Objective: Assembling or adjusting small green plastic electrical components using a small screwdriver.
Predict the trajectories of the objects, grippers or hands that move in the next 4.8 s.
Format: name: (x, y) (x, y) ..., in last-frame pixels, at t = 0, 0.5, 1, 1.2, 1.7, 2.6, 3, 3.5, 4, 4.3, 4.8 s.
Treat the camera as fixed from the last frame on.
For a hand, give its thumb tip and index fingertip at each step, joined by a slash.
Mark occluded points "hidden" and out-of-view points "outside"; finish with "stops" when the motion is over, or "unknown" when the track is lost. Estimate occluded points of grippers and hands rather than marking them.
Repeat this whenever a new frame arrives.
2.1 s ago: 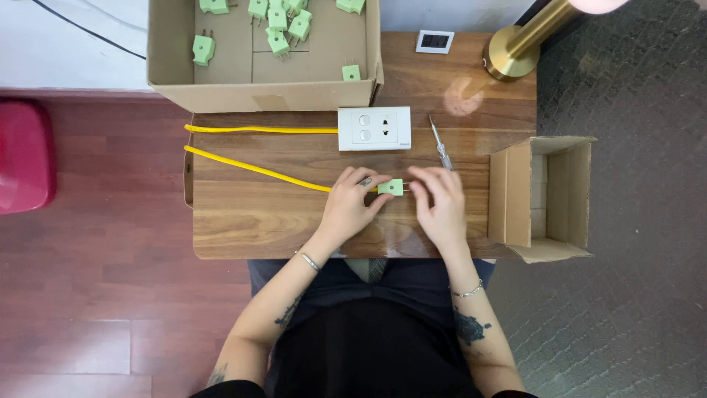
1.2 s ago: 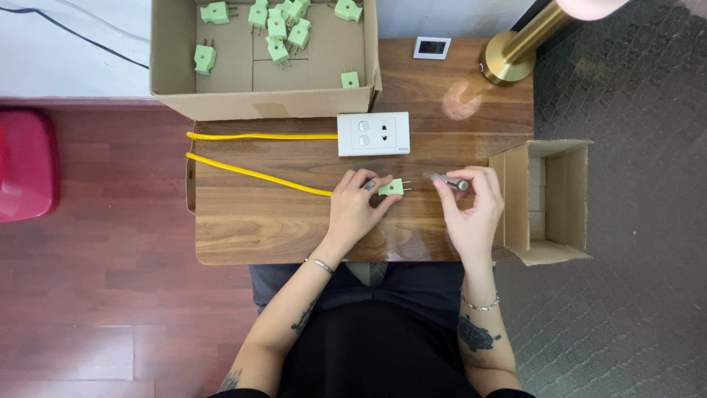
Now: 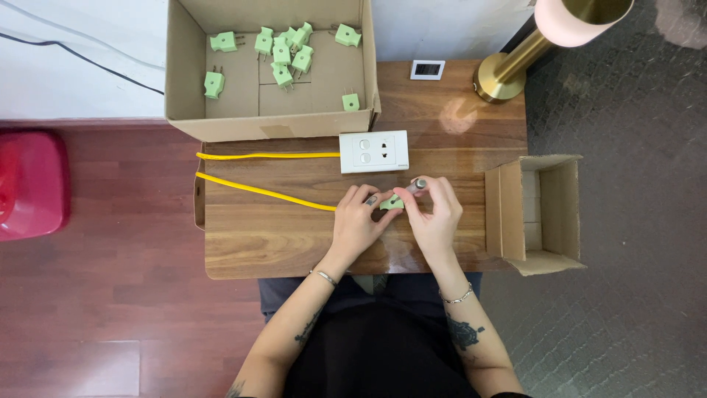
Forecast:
clear-handled tester screwdriver: (413, 188) (403, 197) (409, 196) (413, 194) (404, 192) (411, 198) (407, 196) (407, 203) stops
right hand: (397, 187)/(411, 184) (390, 197)/(393, 196) (403, 201)/(395, 184) (401, 198)/(410, 191) (399, 203)/(398, 171) (398, 202)/(410, 189) (408, 197)/(397, 188) (397, 207)/(400, 199) (388, 214)/(400, 202) (399, 206)/(395, 200) (390, 210)/(402, 200)

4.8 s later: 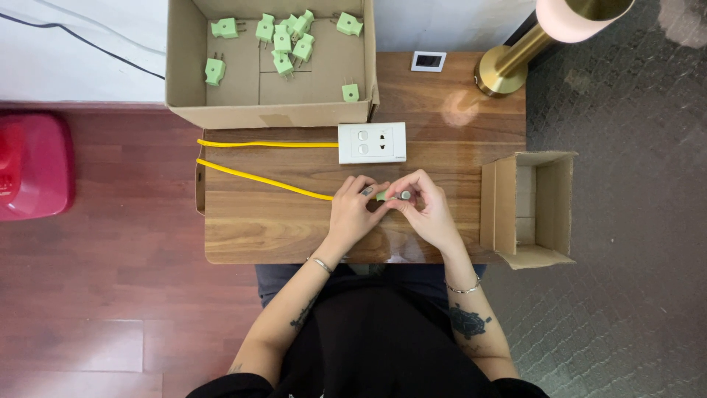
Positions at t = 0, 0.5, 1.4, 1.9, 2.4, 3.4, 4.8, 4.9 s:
right hand: (385, 202)/(397, 191) (399, 191)/(393, 168) (384, 204)/(392, 196) (393, 197)/(387, 175) (389, 198)/(390, 194) (404, 188)/(383, 181) (397, 195)/(386, 178) (388, 200)/(387, 180)

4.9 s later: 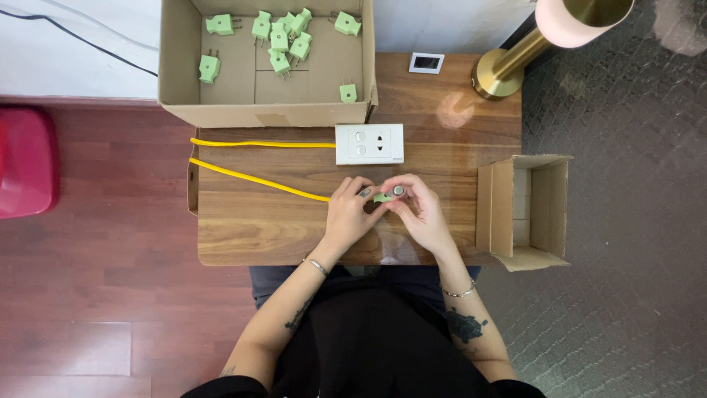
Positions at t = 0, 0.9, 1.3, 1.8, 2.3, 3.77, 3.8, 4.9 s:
clear-handled tester screwdriver: (394, 192) (436, 168) (422, 165) stops
left hand: (387, 203)/(383, 191) (390, 200)/(385, 185) (390, 201)/(386, 185) (385, 205)/(383, 187) (386, 202)/(386, 184) (366, 204)/(367, 199) stops
right hand: (386, 200)/(384, 180) (431, 170)/(438, 170) (422, 180)/(423, 177) (407, 193)/(405, 184) (415, 188)/(407, 181) (391, 207)/(391, 194) stops

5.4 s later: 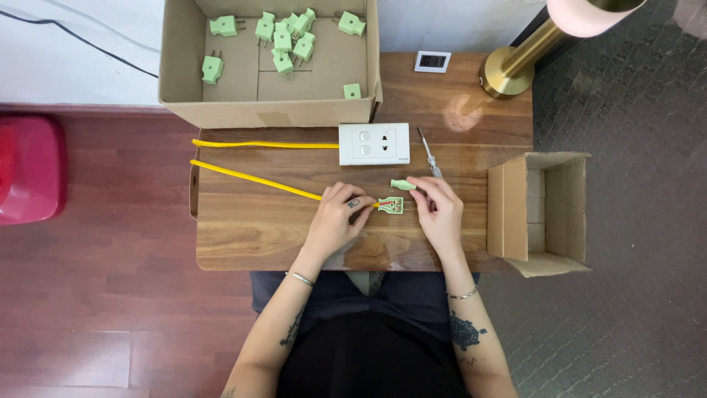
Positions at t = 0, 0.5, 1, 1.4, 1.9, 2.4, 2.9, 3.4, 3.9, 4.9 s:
right hand: (413, 189)/(407, 180) (411, 191)/(407, 191) (412, 192)/(409, 192) (412, 194)/(410, 192) (418, 190)/(417, 189) (418, 189)/(415, 186) (411, 201)/(407, 200) (410, 200)/(408, 202) (420, 194)/(419, 196) (414, 206)/(411, 204)

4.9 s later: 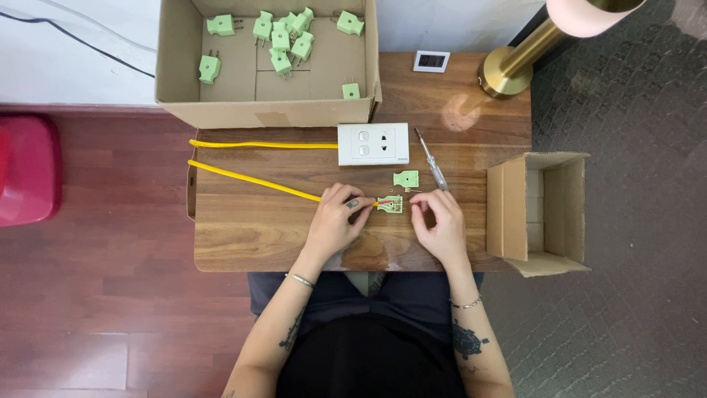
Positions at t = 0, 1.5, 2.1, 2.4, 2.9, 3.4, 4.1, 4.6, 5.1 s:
left hand: (368, 208)/(372, 205) (368, 208)/(372, 204) (360, 212)/(371, 205) (353, 207)/(356, 203) (346, 194)/(345, 194) (364, 180)/(366, 180) (351, 179)/(353, 177) (351, 181)/(351, 174) (350, 181)/(351, 180)
right hand: (413, 206)/(410, 204) (417, 201)/(417, 201) (399, 210)/(401, 196) stops

